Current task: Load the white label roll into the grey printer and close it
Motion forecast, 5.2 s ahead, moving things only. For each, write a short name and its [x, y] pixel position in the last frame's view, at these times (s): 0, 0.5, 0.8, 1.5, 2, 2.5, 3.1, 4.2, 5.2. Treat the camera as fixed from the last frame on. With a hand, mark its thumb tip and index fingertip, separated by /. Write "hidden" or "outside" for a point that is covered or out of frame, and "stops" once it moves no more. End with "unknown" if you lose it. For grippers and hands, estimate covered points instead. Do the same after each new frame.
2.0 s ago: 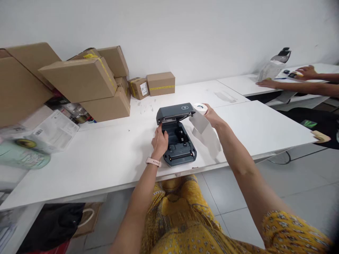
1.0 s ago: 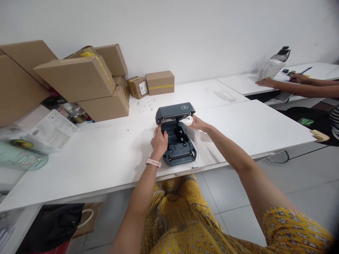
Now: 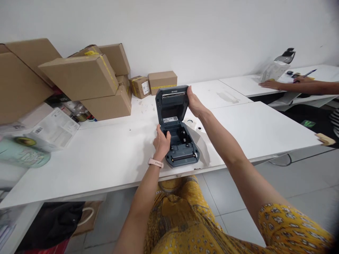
small white paper roll: [200, 131] [200, 131] [200, 130] [176, 139] stops
left hand: [167, 132]/[159, 125] [168, 132]/[162, 125] [168, 132]/[162, 125] [168, 132]/[161, 125] [167, 132]/[162, 126] [168, 132]/[164, 127] [170, 131]/[165, 126] [178, 167]/[184, 155] [182, 169]/[187, 160]
right hand: [192, 82]/[174, 89] [192, 90]/[183, 96] [201, 132]/[198, 128] [178, 141]/[175, 138] [176, 142]/[172, 140] [177, 142]/[173, 142] [179, 142]/[175, 142] [190, 163]/[182, 160] [191, 168]/[183, 167]

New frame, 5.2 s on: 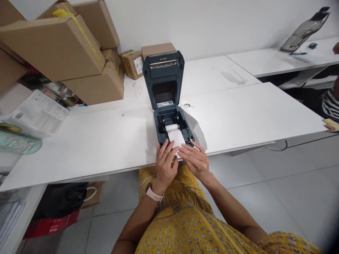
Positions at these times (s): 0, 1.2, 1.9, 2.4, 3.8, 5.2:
grey label printer: [169, 110] [170, 123] [173, 130] [173, 129] [170, 133] [172, 119]
left hand: [174, 157]/[179, 148] [181, 154]/[185, 154] [180, 157]/[180, 157] [172, 156]/[180, 164] [184, 152]/[189, 164] [153, 106]/[150, 95]
right hand: [183, 156]/[175, 154] [186, 128]/[174, 113] [192, 149]/[178, 142] [180, 133]/[185, 117] [173, 137]/[174, 137] [188, 91]/[195, 65]

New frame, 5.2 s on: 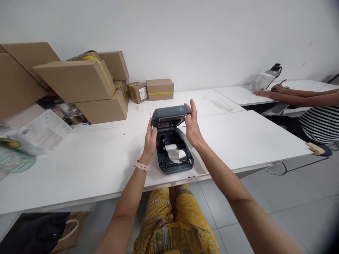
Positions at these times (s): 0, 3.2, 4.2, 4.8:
grey label printer: [172, 139] [169, 133] [169, 130] [170, 129]
large white label roll: hidden [185, 129] [170, 143] [170, 143]
left hand: [156, 126]/[154, 117] [163, 137]/[150, 124] stops
right hand: [187, 116]/[191, 98] [191, 134]/[185, 122] [171, 153]/[165, 142] [163, 150]/[162, 140]

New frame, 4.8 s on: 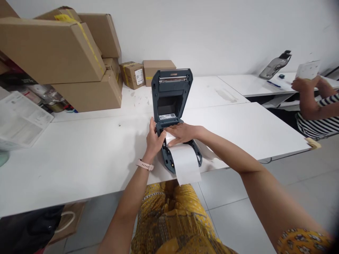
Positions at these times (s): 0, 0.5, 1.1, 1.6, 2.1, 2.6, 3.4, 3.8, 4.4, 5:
grey label printer: [173, 121] [172, 121] [175, 125] [177, 143] [177, 144] [178, 143] [178, 141] [178, 141] [178, 141] [182, 140]
left hand: [164, 131]/[151, 117] [168, 132]/[154, 118] [196, 170]/[191, 152] outside/[218, 227] [169, 192]/[164, 178] [183, 175]/[167, 152] [182, 181]/[187, 196] [189, 173]/[188, 190] [164, 172]/[162, 160] [165, 164]/[154, 144]
right hand: [167, 146]/[164, 133] [175, 115]/[171, 114] [197, 84]/[179, 85] [194, 170]/[183, 155] [193, 168]/[182, 157] [202, 176]/[190, 164] [212, 160]/[193, 158] [200, 157]/[184, 150] [186, 160]/[182, 151] [214, 154]/[207, 134]

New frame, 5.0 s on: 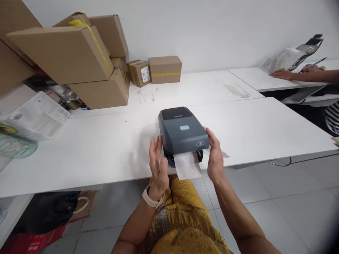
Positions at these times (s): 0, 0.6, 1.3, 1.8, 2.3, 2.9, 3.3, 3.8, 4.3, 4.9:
grey label printer: [182, 135] [175, 119] [176, 118] [175, 118] [176, 120] [176, 120] stops
large white label roll: [176, 132] [176, 132] [176, 132] [180, 134] [204, 109] [194, 118] stops
small white paper roll: [204, 131] [204, 131] [204, 131] [204, 131] [204, 131] [204, 131] [204, 130] [180, 130] [176, 136] [178, 139]
left hand: [163, 156]/[153, 138] [167, 126]/[159, 117] [165, 128]/[156, 118] [165, 127]/[155, 118] [165, 127]/[155, 119] [165, 127]/[156, 118] [165, 127]/[157, 118] [165, 127]/[159, 120] [169, 127]/[160, 119] [170, 127]/[162, 118]
right hand: [212, 149]/[207, 129] [180, 65]/[180, 60] [176, 139]/[166, 127] [190, 141]/[171, 131] [203, 117]/[198, 99] [194, 126]/[189, 114] [203, 136]/[198, 129] [180, 136]/[174, 128] [174, 139]/[173, 134] [172, 140]/[171, 139]

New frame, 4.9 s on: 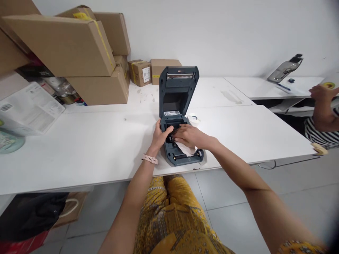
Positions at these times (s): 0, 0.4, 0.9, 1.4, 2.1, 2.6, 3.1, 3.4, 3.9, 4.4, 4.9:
grey label printer: [179, 118] [177, 117] [178, 118] [179, 117] [180, 129] [181, 136] stops
left hand: [172, 126]/[164, 118] [172, 126]/[164, 118] [173, 126]/[164, 118] [185, 149]/[181, 136] [197, 182]/[200, 166] [196, 190]/[206, 180] [178, 151]/[166, 136] [178, 151]/[166, 136] [183, 165]/[186, 179] [197, 161]/[193, 177] [189, 177]/[184, 188]
right hand: [174, 140]/[173, 139] [180, 172]/[175, 148] [191, 166]/[178, 153] [192, 175]/[186, 169] unknown

